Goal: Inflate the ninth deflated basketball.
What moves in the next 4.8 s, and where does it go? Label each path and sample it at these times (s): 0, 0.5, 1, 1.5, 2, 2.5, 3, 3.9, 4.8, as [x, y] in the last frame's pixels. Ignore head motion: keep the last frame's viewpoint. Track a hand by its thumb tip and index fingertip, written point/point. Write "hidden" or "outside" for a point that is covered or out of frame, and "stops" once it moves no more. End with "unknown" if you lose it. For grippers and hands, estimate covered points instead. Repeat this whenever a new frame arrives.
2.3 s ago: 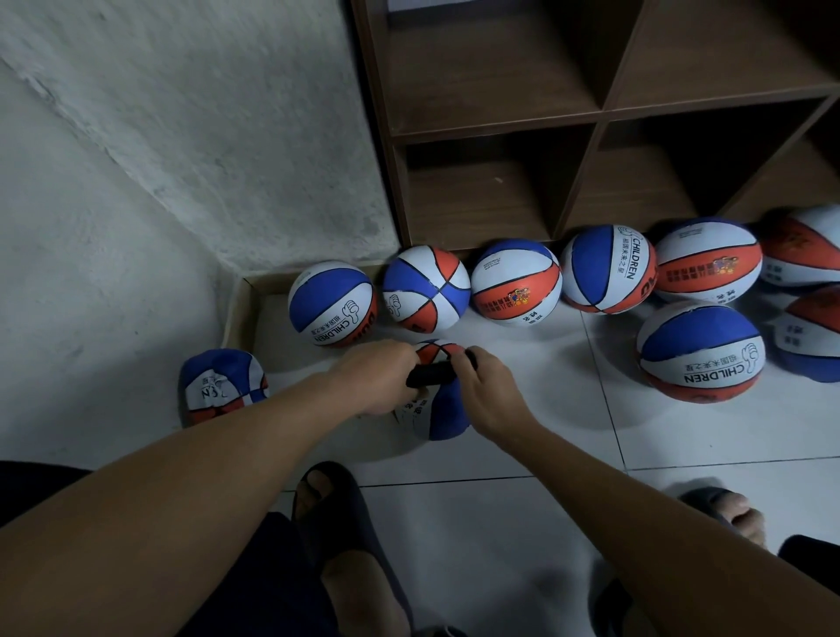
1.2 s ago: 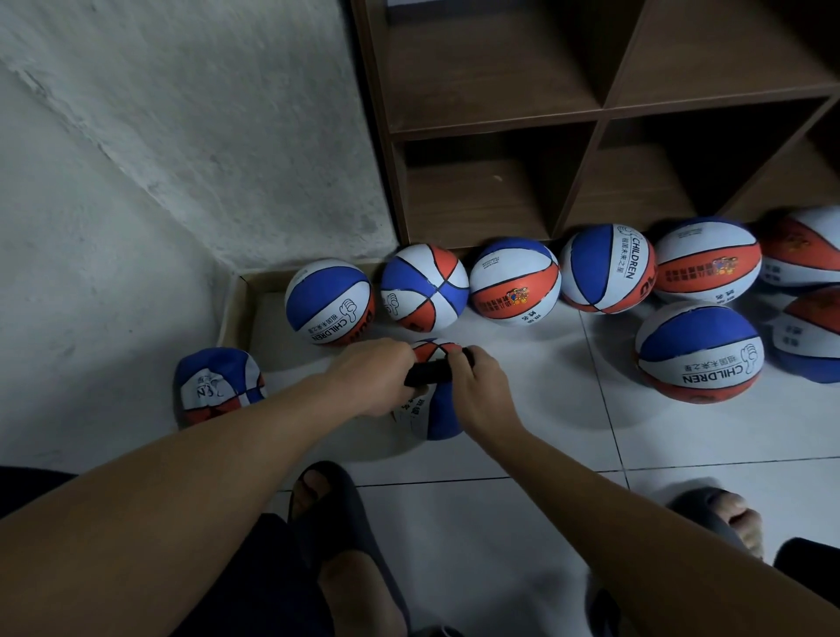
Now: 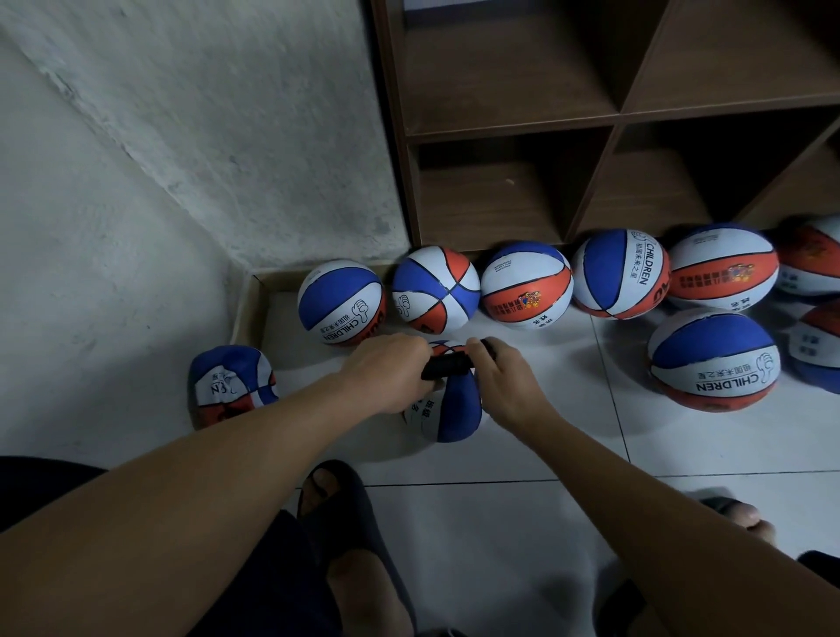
black hand pump: [441, 366] [426, 370] [435, 372] [418, 357] [441, 365] [424, 365] [444, 372] [427, 367] [424, 361]
left hand: [437, 379]/[419, 375] [422, 384]/[399, 384] [421, 379]/[409, 383] [407, 365]/[386, 372] [435, 375]/[420, 376] [407, 375]/[388, 382] [426, 379]/[421, 375] [410, 371]/[396, 375] [410, 371]/[389, 380]
right hand: [474, 336]/[467, 362] [506, 346]/[497, 368] [466, 347]/[457, 365] [520, 334]/[518, 357] [473, 337]/[470, 362] [529, 342]/[527, 368] [475, 346]/[469, 371] [505, 348]/[495, 370] [537, 341]/[534, 361]

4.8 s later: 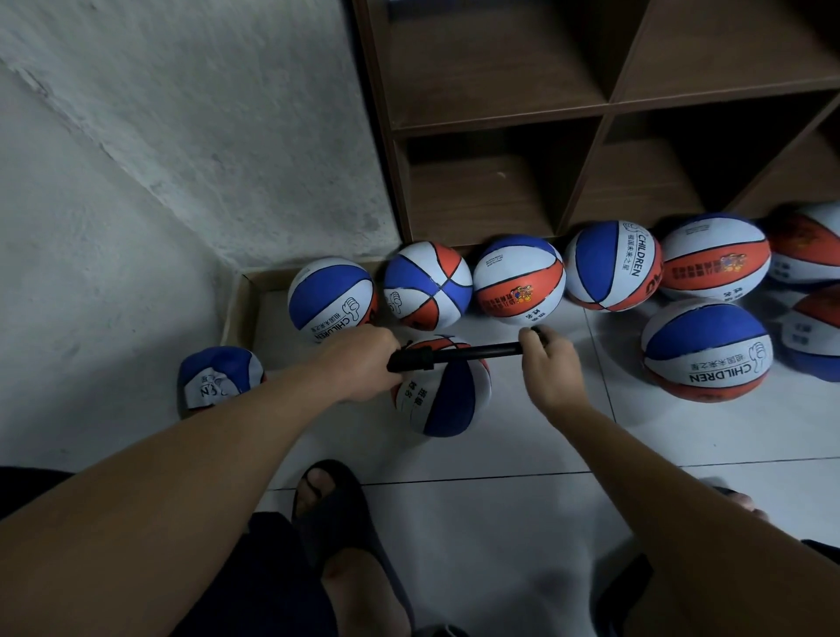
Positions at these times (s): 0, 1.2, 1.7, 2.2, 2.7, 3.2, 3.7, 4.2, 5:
black hand pump: [416, 359] [414, 358] [431, 372] [416, 357] [433, 369] [418, 362] [430, 370] [432, 363] [437, 370]
left hand: [402, 369]/[381, 379] [407, 369]/[383, 378] [406, 382]/[402, 385] [401, 366]/[381, 378] [411, 376]/[403, 377] [402, 376]/[382, 381] [411, 376]/[400, 378] [419, 370]/[403, 376] [416, 382]/[410, 382]
right hand: [529, 336]/[526, 356] [521, 331]/[519, 354] [460, 343]/[449, 359] [524, 328]/[521, 348] [467, 344]/[455, 368] [505, 337]/[501, 361] [476, 353]/[467, 377] [481, 337]/[475, 361] [470, 351]/[455, 361]

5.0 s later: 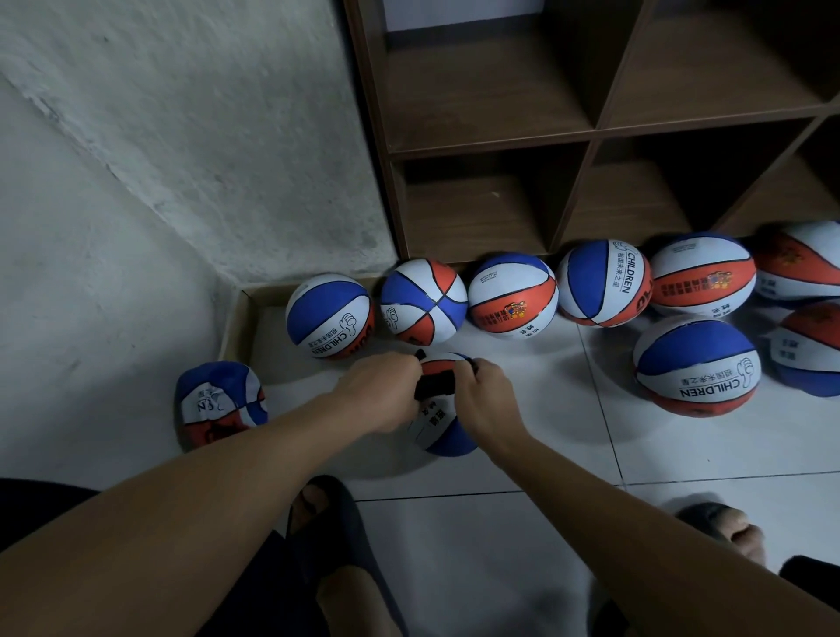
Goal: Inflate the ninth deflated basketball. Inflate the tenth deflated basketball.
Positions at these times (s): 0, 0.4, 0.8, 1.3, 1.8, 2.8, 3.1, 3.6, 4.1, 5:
black hand pump: [432, 385] [415, 369] [413, 377] [403, 368] [420, 376] [471, 356] [455, 317] [349, 281] [161, 274] [133, 285]
red, white and blue basketball: [441, 408] [441, 408] [441, 408] [441, 408] [478, 422] [496, 423] [501, 414] [560, 370] [580, 370] [580, 370]
left hand: [411, 397]/[405, 397] [412, 384]/[385, 392] [401, 390]/[381, 396] [396, 385]/[378, 397] [431, 397]/[412, 408] [477, 382]/[470, 384] [456, 344]/[447, 344] [355, 319]/[340, 319] [182, 306]/[157, 320] [148, 314]/[129, 314]
right hand: [464, 366]/[450, 376] [499, 339]/[497, 362] [471, 357]/[468, 381] [475, 329]/[457, 354] [465, 428]/[490, 369] [469, 452]/[502, 371] [491, 437]/[526, 367] [553, 401]/[591, 317] [349, 396]/[356, 351] [231, 423]/[220, 387]

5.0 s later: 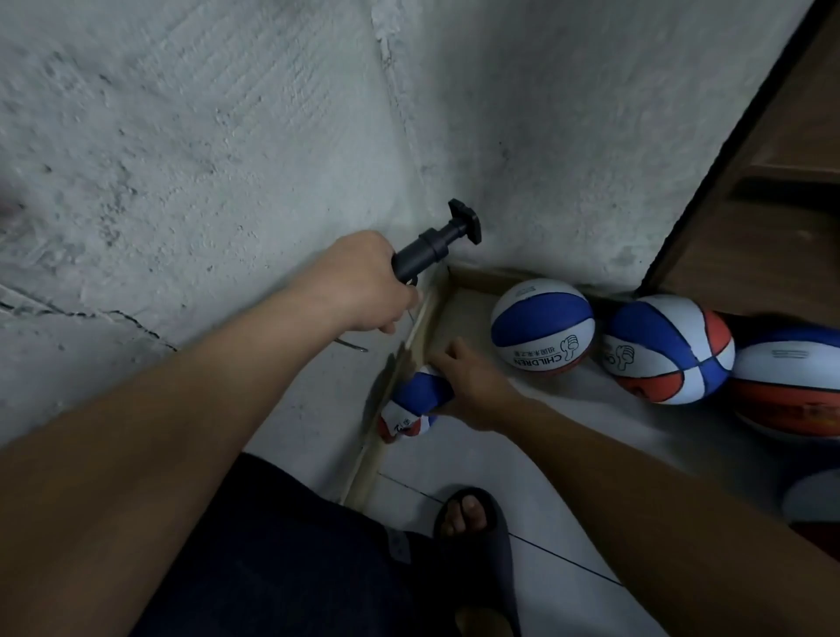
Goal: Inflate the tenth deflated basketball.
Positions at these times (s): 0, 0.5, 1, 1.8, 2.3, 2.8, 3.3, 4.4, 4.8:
black hand pump: [415, 257] [563, 265] [742, 325] [755, 339] [725, 286] [766, 329] [767, 331] [769, 374] [760, 378]
crumpled red, white and blue basketball: [417, 402] [574, 457] [702, 525] [772, 510] [769, 473] [812, 487] [785, 478] [796, 495] [779, 495]
left hand: [418, 291]/[402, 286] [560, 309]/[537, 312] [740, 374]/[703, 373] [770, 376]/[712, 388] [752, 327]/[711, 342] [771, 376]/[753, 385] [763, 380]/[739, 386] [765, 412]/[752, 410] [758, 424]/[729, 420]
right hand: [426, 409]/[424, 368] [583, 419]/[599, 378] [719, 502]/[755, 458] [724, 499]/[825, 419] [733, 489]/[786, 432] [756, 454]/[805, 401] [734, 449]/[772, 405] [734, 446]/[769, 418] [721, 442]/[754, 418]

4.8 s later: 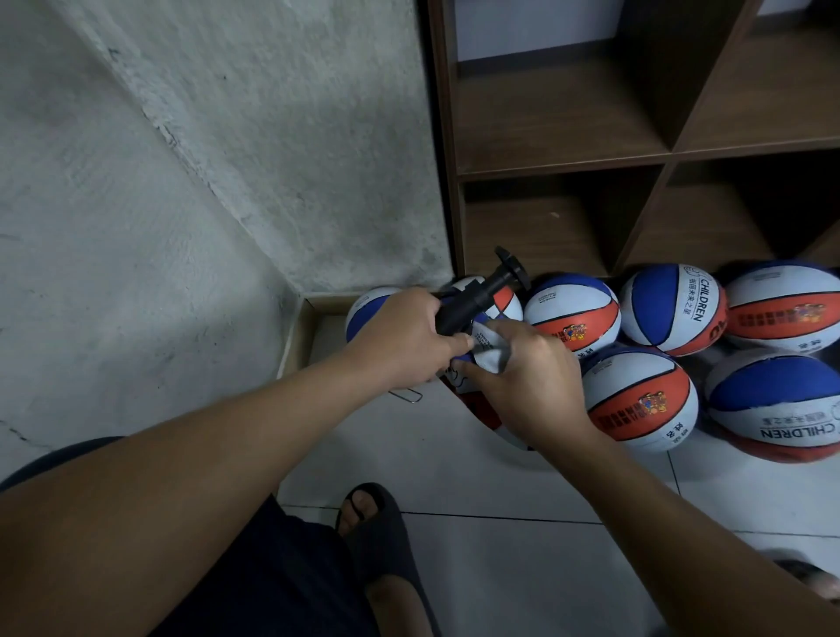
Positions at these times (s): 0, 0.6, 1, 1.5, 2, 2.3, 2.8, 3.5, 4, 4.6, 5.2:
black hand pump: [461, 307] [438, 303] [443, 312] [452, 322] [439, 337] [440, 370] [461, 392] [448, 394] [473, 389] [463, 388] [474, 391]
crumpled red, white and blue basketball: [486, 378] [479, 379] [481, 391] [484, 407] [476, 408] [492, 459] [479, 448] stops
left hand: [470, 338]/[453, 340] [452, 334]/[454, 324] [450, 339]/[453, 325] [462, 352]/[435, 349] [445, 370]/[422, 367] [441, 397]/[435, 398] [445, 413]/[435, 415] [446, 413]/[426, 416] [464, 400]/[453, 405] [443, 398]/[432, 400] [454, 400]/[445, 400]
right hand: [460, 359]/[480, 337] [458, 359]/[484, 340] [458, 369]/[468, 346] [458, 368]/[468, 365] [444, 405]/[465, 372] [468, 443]/[484, 407] [525, 348]/[502, 378] [558, 337]/[548, 368] [501, 352]/[499, 387] [548, 360]/[550, 392] [509, 362]/[508, 394]

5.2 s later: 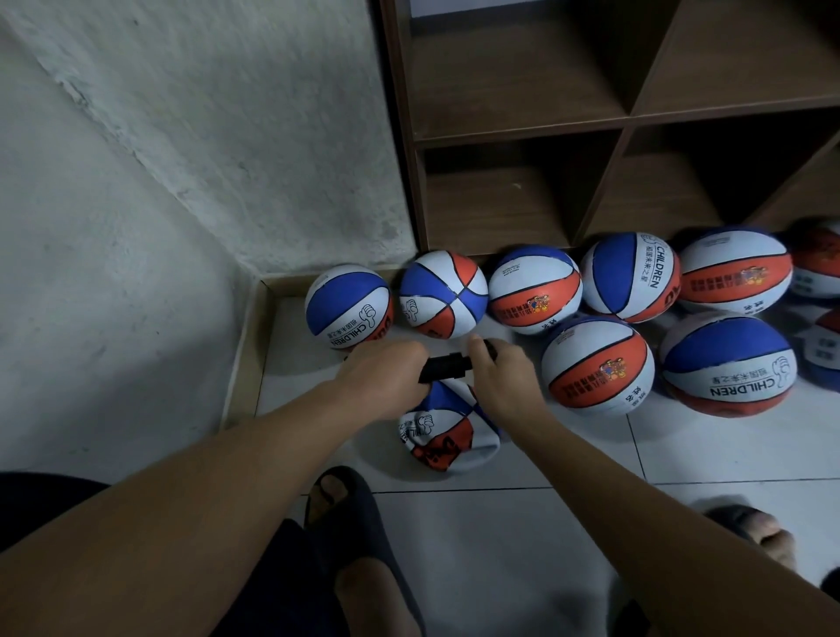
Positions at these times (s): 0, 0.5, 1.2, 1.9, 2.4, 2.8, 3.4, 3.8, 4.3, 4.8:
black hand pump: [440, 368] [434, 371] [423, 359] [439, 369] [430, 359] [439, 367] [426, 358] [440, 368] [422, 350] [442, 367]
left hand: [420, 378]/[411, 379] [410, 384]/[401, 385] [405, 371]/[394, 376] [423, 379]/[416, 375] [414, 369]/[402, 371] [423, 375]/[418, 372] [412, 369]/[398, 371] [422, 376]/[414, 373] [407, 360]/[395, 362] [430, 373]/[420, 369]
right hand: [474, 336]/[474, 369] [500, 341]/[498, 372] [526, 321]/[523, 351] [465, 340]/[466, 375] [531, 322]/[526, 349] [469, 336]/[464, 370] [534, 329]/[530, 351] [472, 344]/[467, 367] [530, 305]/[520, 319] [475, 343]/[471, 373]

